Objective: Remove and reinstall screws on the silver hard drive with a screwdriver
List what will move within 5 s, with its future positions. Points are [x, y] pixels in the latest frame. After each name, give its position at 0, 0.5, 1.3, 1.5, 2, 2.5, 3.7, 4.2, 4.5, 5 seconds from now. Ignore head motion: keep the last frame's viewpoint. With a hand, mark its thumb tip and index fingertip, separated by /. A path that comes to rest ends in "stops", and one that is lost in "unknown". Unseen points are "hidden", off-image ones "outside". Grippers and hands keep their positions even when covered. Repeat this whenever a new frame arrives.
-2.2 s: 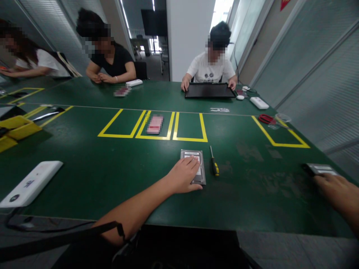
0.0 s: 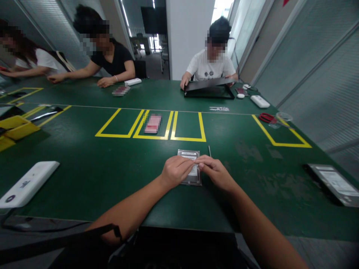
black and yellow screwdriver: [210, 152] [210, 152] [210, 152] [210, 152] [210, 152] [210, 152] [215, 163] [226, 152] [223, 155] [216, 158]
left hand: [192, 166]/[195, 163] [190, 163]/[194, 163] [199, 160]/[199, 162] [199, 163]/[200, 165] [201, 162]/[201, 164] [202, 165]/[201, 166] [196, 164]/[199, 164] [200, 186]/[198, 174] stops
right hand: [198, 165]/[192, 166] [211, 161]/[212, 162] [213, 165]/[211, 165] [212, 165]/[211, 165] [212, 165]/[211, 165] [211, 165]/[210, 166] [212, 168]/[214, 162] [224, 151]/[226, 149] [232, 147]/[230, 145] [222, 151]/[222, 148]

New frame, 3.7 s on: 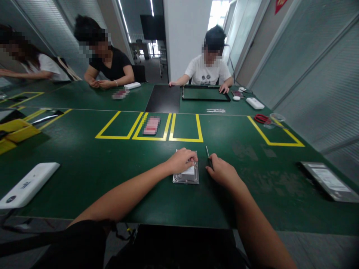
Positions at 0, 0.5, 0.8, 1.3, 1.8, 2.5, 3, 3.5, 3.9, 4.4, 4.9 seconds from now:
black and yellow screwdriver: [210, 161] [219, 150] [215, 151] [208, 154] [207, 155] [207, 156] [200, 156] stops
left hand: [193, 163]/[196, 163] [197, 184]/[195, 172] stops
right hand: [208, 167]/[211, 161] [218, 150]/[221, 148] [226, 145]/[224, 144] [217, 149]/[216, 147] [215, 150]/[215, 148] [214, 152]/[213, 148] [205, 155]/[206, 143] [203, 147]/[203, 146] [203, 148]/[204, 146] [208, 148]/[208, 145] [206, 149]/[208, 146]

